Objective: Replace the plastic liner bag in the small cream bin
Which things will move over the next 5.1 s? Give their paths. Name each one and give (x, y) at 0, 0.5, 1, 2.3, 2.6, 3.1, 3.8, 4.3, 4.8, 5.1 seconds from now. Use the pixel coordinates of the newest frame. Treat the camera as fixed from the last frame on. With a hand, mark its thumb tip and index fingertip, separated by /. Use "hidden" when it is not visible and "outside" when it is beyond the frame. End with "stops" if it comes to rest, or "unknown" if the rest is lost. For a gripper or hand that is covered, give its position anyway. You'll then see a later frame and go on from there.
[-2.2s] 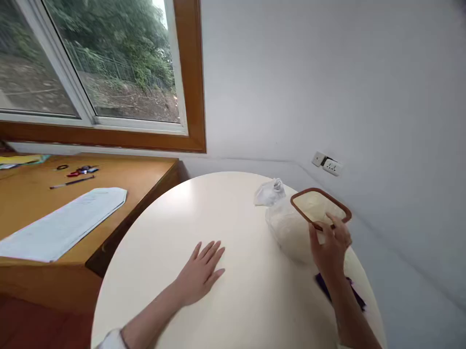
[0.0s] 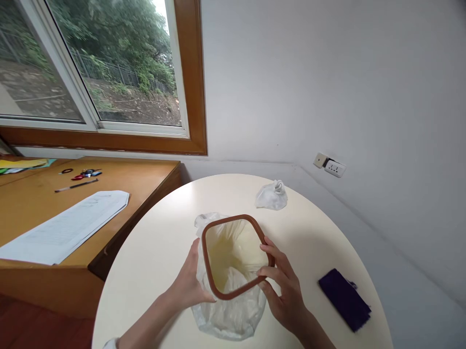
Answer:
small cream bin: (232, 269) (229, 268) (228, 260) (224, 250) (224, 250) (224, 251) (225, 251) (224, 252) (225, 261) (228, 259)
brown bin rim ring: (235, 256) (237, 259) (249, 257) (298, 232) (296, 235) stops
white plastic liner bag: (229, 286) (225, 274) (224, 268) (219, 261) (219, 262) (220, 262) (220, 262) (222, 265) (225, 277) (225, 270)
right hand: (266, 279)/(260, 278) (269, 275)/(263, 275) (278, 278)/(270, 278) (302, 244)/(300, 242) (299, 242)/(305, 231) (298, 243)/(300, 231) (293, 243)/(300, 236) (279, 246)/(289, 239) (257, 269)/(250, 252) (261, 257)/(256, 255)

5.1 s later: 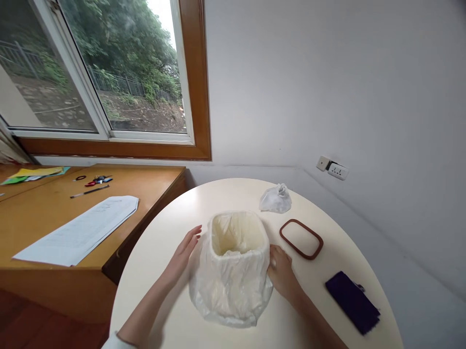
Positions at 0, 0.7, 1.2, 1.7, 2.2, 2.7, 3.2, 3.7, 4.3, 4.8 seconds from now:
white plastic liner bag: (233, 271) (240, 255) (238, 240) (236, 244) (237, 289) (239, 283) (248, 281) (255, 267) (247, 266) (220, 283)
left hand: (198, 241)/(201, 228) (203, 235)/(198, 240) (184, 220)/(178, 212) (158, 227)/(154, 230) (174, 287)/(173, 300) (245, 344)/(256, 328) outside (237, 282)/(241, 293) (255, 309)/(259, 273) unknown
right hand: (267, 259)/(263, 257) (280, 227)/(275, 225) (295, 220)/(292, 210) (312, 233)/(320, 236) (302, 284)/(302, 292) (252, 333)/(238, 283) (260, 297)/(252, 277) (272, 281)/(261, 283) (263, 295)/(255, 295) (251, 307)/(249, 306)

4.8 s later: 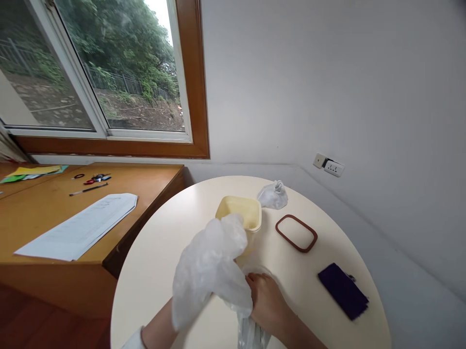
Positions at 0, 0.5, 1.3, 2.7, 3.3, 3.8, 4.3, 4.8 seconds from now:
white plastic liner bag: (217, 273) (211, 270) (205, 267) (195, 262) (194, 260) (192, 258) (169, 251) (177, 250)
right hand: (246, 295)/(244, 294) (253, 291)/(243, 292) (249, 296)/(237, 293) (236, 307)/(215, 295) (238, 302)/(219, 288) (240, 299)/(226, 293) (247, 294)/(229, 287) (247, 294)/(230, 287)

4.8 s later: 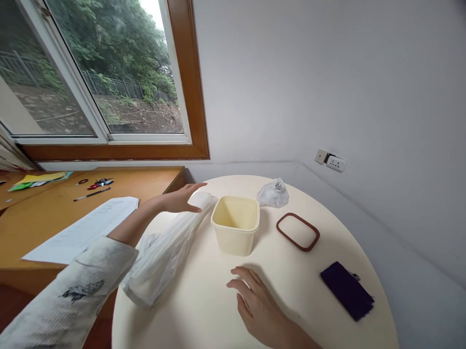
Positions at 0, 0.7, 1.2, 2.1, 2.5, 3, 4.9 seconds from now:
left hand: (202, 210)/(206, 183) (221, 234)/(225, 193) (219, 234)/(222, 193) (218, 229)/(223, 213) (219, 228)/(221, 216) (213, 214)/(219, 202) unknown
right hand: (246, 297)/(228, 290) (247, 298)/(229, 291) (247, 297)/(229, 291) (246, 296)/(229, 289) (247, 296)/(230, 289) (246, 296)/(229, 289) (279, 184)/(282, 180)

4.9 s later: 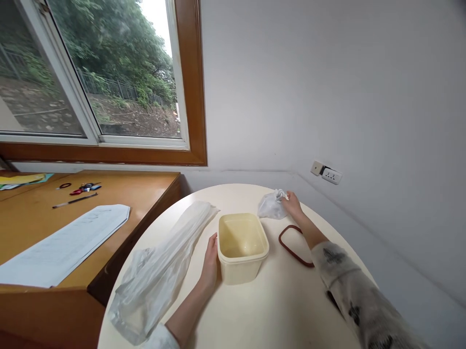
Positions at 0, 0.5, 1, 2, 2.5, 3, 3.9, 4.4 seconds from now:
white plastic liner bag: (273, 205) (271, 205) (284, 201) outside outside outside outside outside
right hand: (283, 196)/(285, 192) (278, 191)/(279, 190) (292, 184)/(291, 181) (304, 311)/(294, 302) (277, 317)/(262, 296) (268, 313)/(258, 291) (270, 307)/(267, 297) (276, 307)/(268, 278)

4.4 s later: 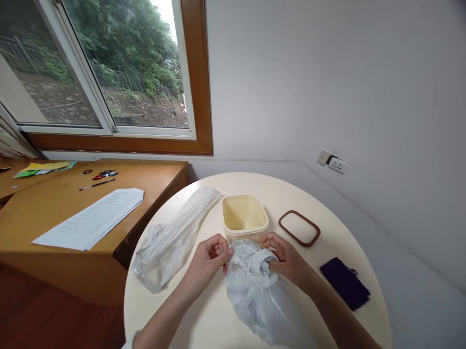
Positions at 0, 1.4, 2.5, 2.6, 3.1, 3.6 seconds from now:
white plastic liner bag: (261, 293) (271, 273) (263, 253) (260, 253) (256, 252) (262, 248)
left hand: (238, 251)/(226, 256) (273, 262)/(274, 207) (246, 187)/(245, 191) (246, 185)/(246, 184) (244, 186)/(246, 169) (213, 205)/(225, 185)
right hand: (267, 266)/(262, 245) (281, 237)/(276, 238) (284, 215)/(287, 227) (290, 209)/(288, 217) (289, 197)/(285, 202) (328, 172)/(310, 170)

